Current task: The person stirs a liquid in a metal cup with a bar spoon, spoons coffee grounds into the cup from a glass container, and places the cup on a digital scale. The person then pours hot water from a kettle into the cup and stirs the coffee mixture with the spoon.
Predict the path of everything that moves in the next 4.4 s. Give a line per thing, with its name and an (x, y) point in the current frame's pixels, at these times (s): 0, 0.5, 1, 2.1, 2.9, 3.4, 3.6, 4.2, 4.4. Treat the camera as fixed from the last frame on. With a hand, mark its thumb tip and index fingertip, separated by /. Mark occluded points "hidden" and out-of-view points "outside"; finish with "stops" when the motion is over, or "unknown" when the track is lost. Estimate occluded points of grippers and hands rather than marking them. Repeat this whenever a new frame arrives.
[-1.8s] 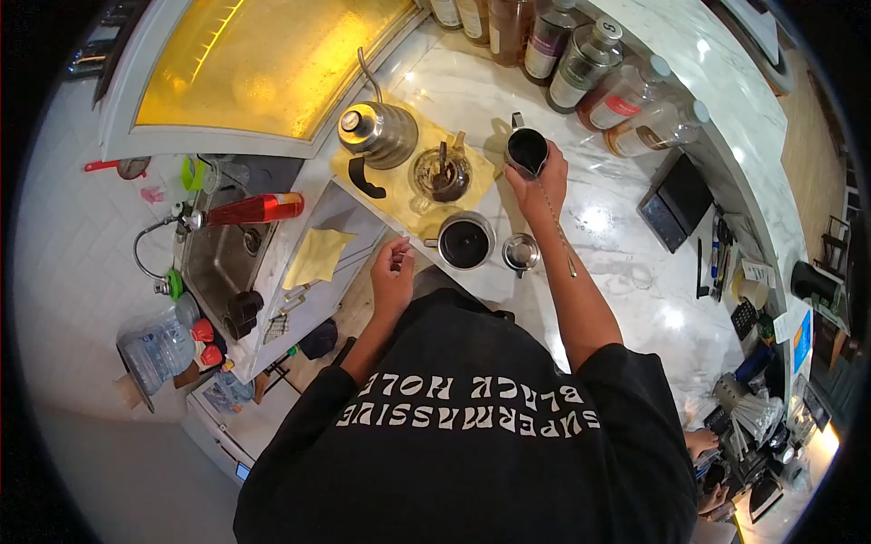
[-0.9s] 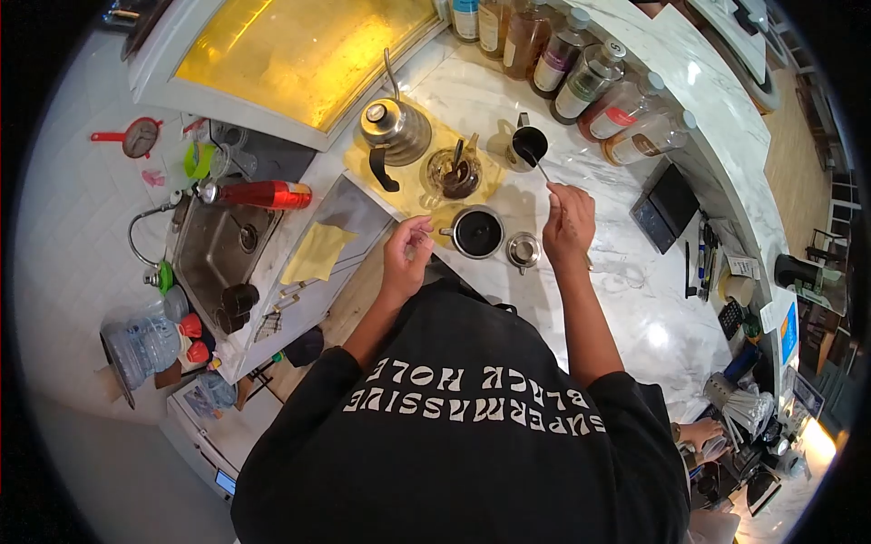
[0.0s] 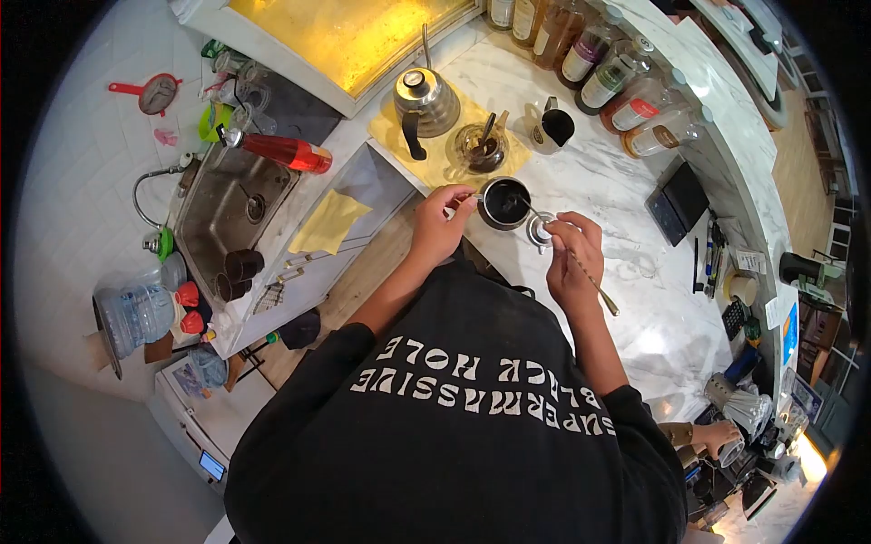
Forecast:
long twisted bar spoon: (565, 249) (548, 250) (553, 248) (561, 246) (559, 231) (554, 241) (564, 235) (564, 232) (554, 237)
right hand: (549, 234)/(548, 231) (538, 229)/(529, 225) (543, 228)/(534, 225) (548, 234)/(547, 232) (546, 221)/(545, 218) (538, 228)/(537, 224) (547, 228)/(546, 223) (548, 224)/(549, 221) (536, 226)/(535, 222)

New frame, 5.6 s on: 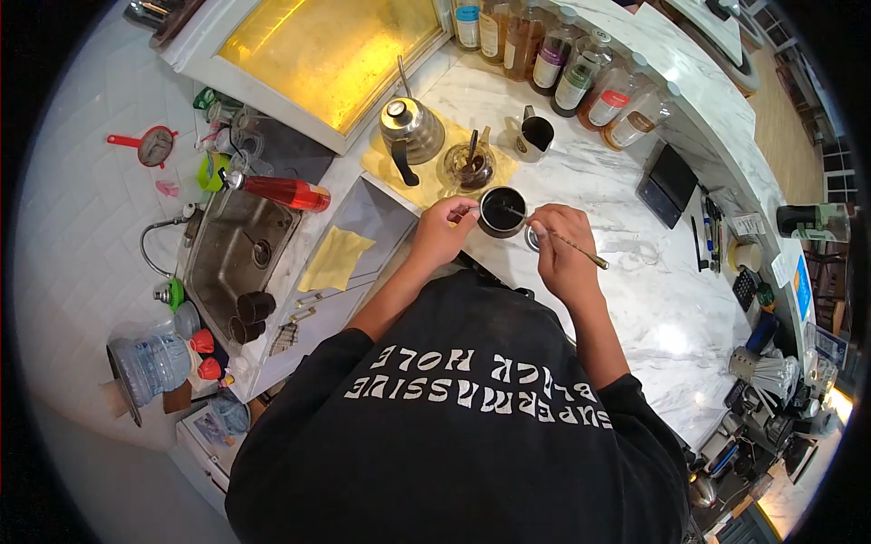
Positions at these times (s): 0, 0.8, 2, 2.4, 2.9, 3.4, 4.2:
long twisted bar spoon: (551, 233) (561, 231) (557, 226) (553, 230) (565, 236) (624, 206) (558, 173)
left hand: (476, 214)/(474, 207) (475, 214)/(473, 208) (476, 213)/(472, 207) (476, 213)/(472, 206) (475, 213)/(472, 204) (456, 223)/(452, 211) (454, 195)/(444, 189)
right hand: (535, 225)/(533, 222) (545, 225)/(544, 222) (541, 221)/(540, 217) (538, 227)/(535, 222) (547, 226)/(545, 223) (650, 211)/(629, 202) (550, 164)/(550, 155)

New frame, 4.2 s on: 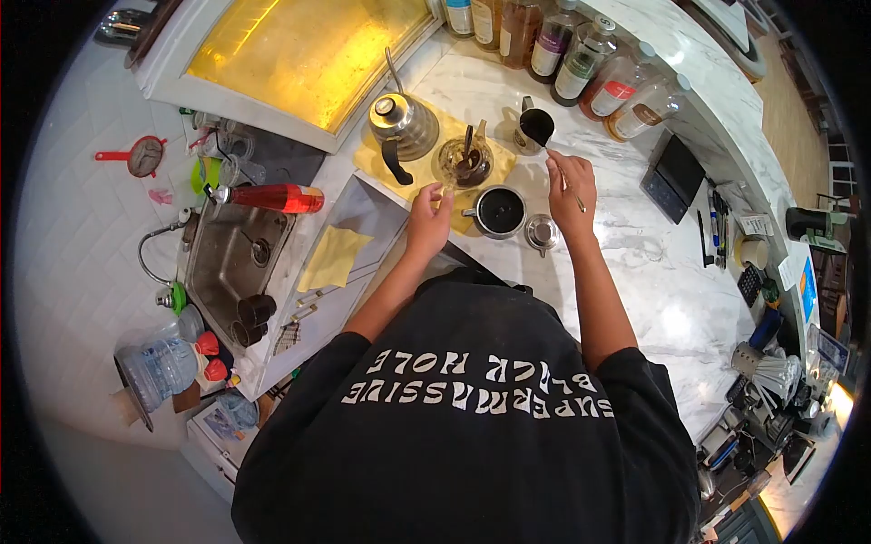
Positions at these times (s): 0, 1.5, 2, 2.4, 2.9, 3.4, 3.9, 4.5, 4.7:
glass pot of coffee grounds: (465, 162) (470, 220) (475, 210) (435, 199) (439, 203) (449, 219) (456, 214) (428, 196) (431, 179)
short metal spoon: (467, 144) (493, 236) (520, 229) (557, 213) (537, 221) (481, 248) (503, 236) (541, 211) (520, 219)
left hand: (450, 194)/(440, 187) (441, 266)/(447, 274) (448, 258)/(448, 258) (416, 241)/(424, 243) (419, 246)/(427, 249) (428, 270)/(428, 268) (433, 262)/(431, 260) (410, 239)/(419, 243) (406, 224)/(416, 229)
right hand: (550, 162)/(550, 152) (506, 258)/(502, 243) (552, 242)/(542, 228) (582, 231)/(576, 215) (558, 254)/(555, 241) (493, 279)/(484, 268) (531, 251)/(522, 234) (559, 232)/(561, 217) (532, 234)/(528, 219)

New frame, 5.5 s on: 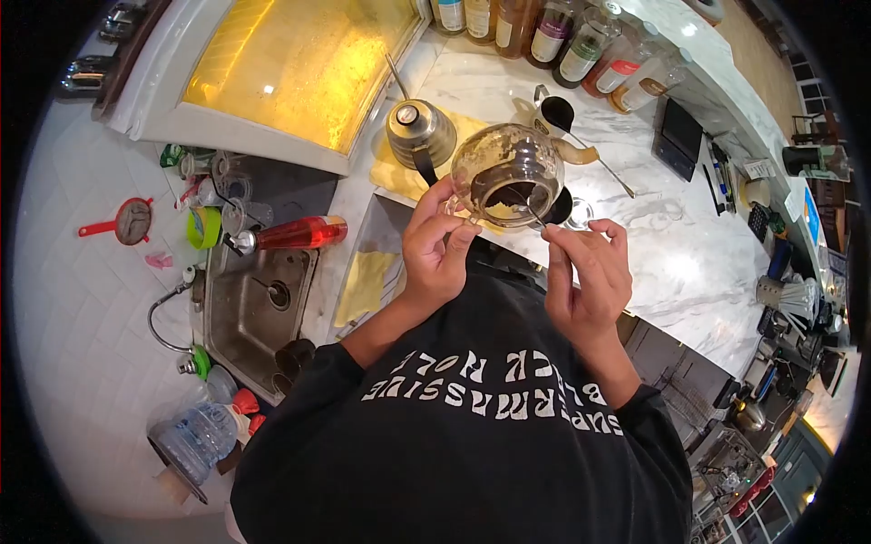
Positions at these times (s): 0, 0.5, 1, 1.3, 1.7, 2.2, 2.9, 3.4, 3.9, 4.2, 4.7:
glass pot of coffee grounds: (508, 174) (509, 176) (513, 169) (512, 159) (510, 154) (526, 166) (512, 156) (508, 156) (533, 169) (540, 175) (516, 154)
short metal spoon: (535, 216) (546, 217) (594, 212) (596, 211) (599, 209) (546, 211) (595, 205) (596, 203) (558, 205) (570, 215) (598, 206)
left hand: (476, 228)/(474, 223) (480, 224)/(472, 223) (483, 209)/(483, 215) (484, 197)/(482, 202) (482, 200)/(478, 201) (496, 208)/(486, 206) (489, 198)/(479, 199) (483, 193)/(477, 196) (498, 209)/(492, 206) (509, 212)/(497, 210) (488, 193)/(481, 195)
right hand: (553, 243)/(554, 226) (573, 224)/(560, 211) (635, 231)/(622, 216) (594, 239)/(595, 223) (626, 253)/(633, 239) (563, 232)/(564, 214) (631, 224)/(617, 211) (609, 234)/(610, 221) (572, 227)/(574, 215) (582, 223)/(575, 210) (633, 222)/(620, 209)

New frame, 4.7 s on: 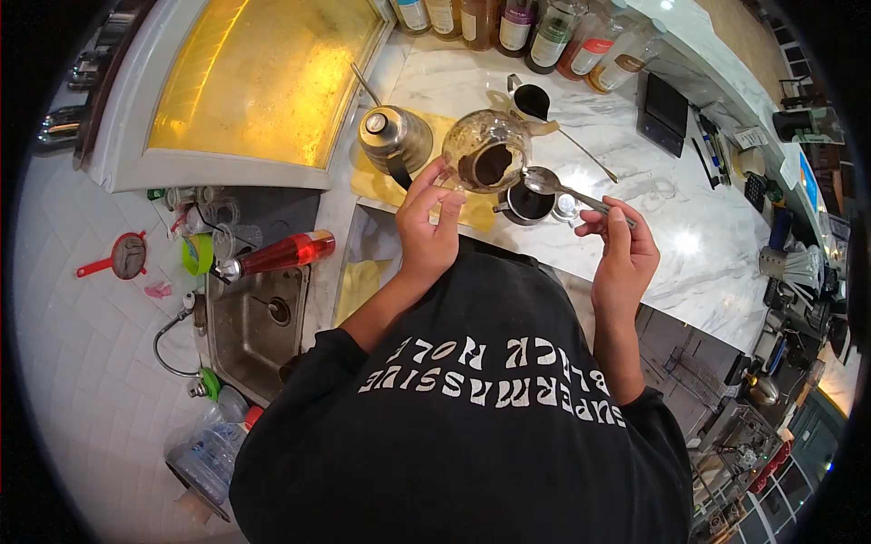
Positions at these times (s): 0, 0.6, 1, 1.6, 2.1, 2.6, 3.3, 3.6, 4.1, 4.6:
glass pot of coffee grounds: (486, 151) (480, 153) (499, 161) (488, 151) (479, 149) (497, 149) (468, 85) stops
short metal spoon: (577, 196) (562, 187) (518, 197) (570, 186) (560, 204) (529, 154) (478, 76) stops
left hand: (461, 195)/(455, 198) (453, 188)/(457, 192) (471, 204)/(462, 207) (464, 192)/(462, 195) (449, 181)/(457, 187) (464, 175)/(470, 169) (453, 94)/(466, 109) (455, 93)/(465, 106) (462, 100)/(454, 105) (454, 193)/(456, 186)
right hand: (616, 210)/(602, 197) (585, 218)/(585, 201) (540, 215)/(535, 199) (610, 203)/(596, 190) (578, 218)/(575, 203) (547, 159)/(546, 143) (582, 234)/(594, 211) (587, 238)/(599, 218) (580, 235)/(590, 217) (524, 235)/(553, 187)

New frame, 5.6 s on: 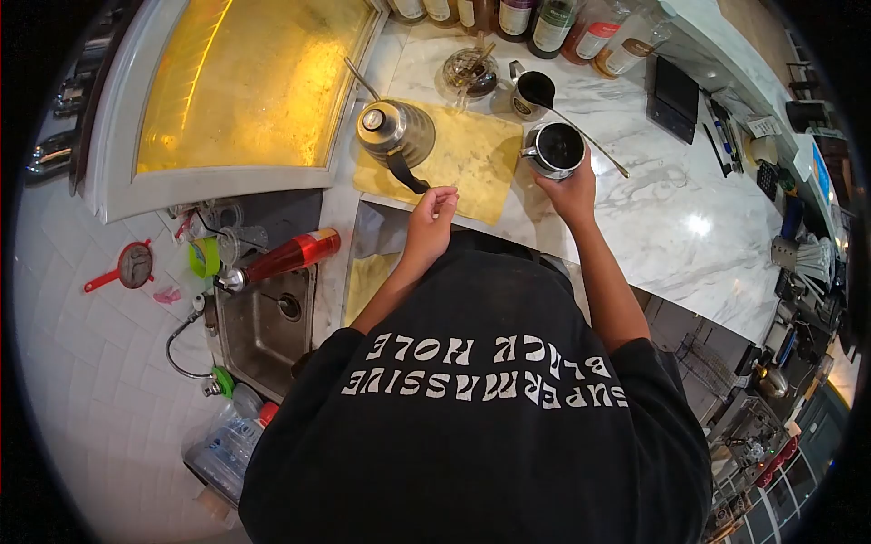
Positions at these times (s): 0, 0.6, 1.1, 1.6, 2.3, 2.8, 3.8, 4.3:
long twisted bar spoon: (584, 135) (584, 135) (570, 131) (556, 114) stops
small steel pitcher: (532, 94) (539, 95) (542, 86) (546, 75) stops
black digital scale: (674, 99) (674, 99) (674, 99) (674, 99) (674, 99) (674, 101) (613, 228) (611, 226)
left hand: (453, 198)/(455, 192) (526, 104)/(553, 67) (524, 97)/(558, 74) (534, 71)/(566, 49) (574, 215)/(570, 197) (659, 106)/(646, 82) (595, 259)/(585, 234) (592, 252)/(584, 230)
right hand: (535, 175)/(569, 132) (571, 211)/(615, 175) (595, 216)/(634, 189) (603, 213)/(634, 190) (680, 179)/(689, 171) (699, 124)/(698, 120) (633, 262)/(632, 247) (632, 258)/(632, 242)

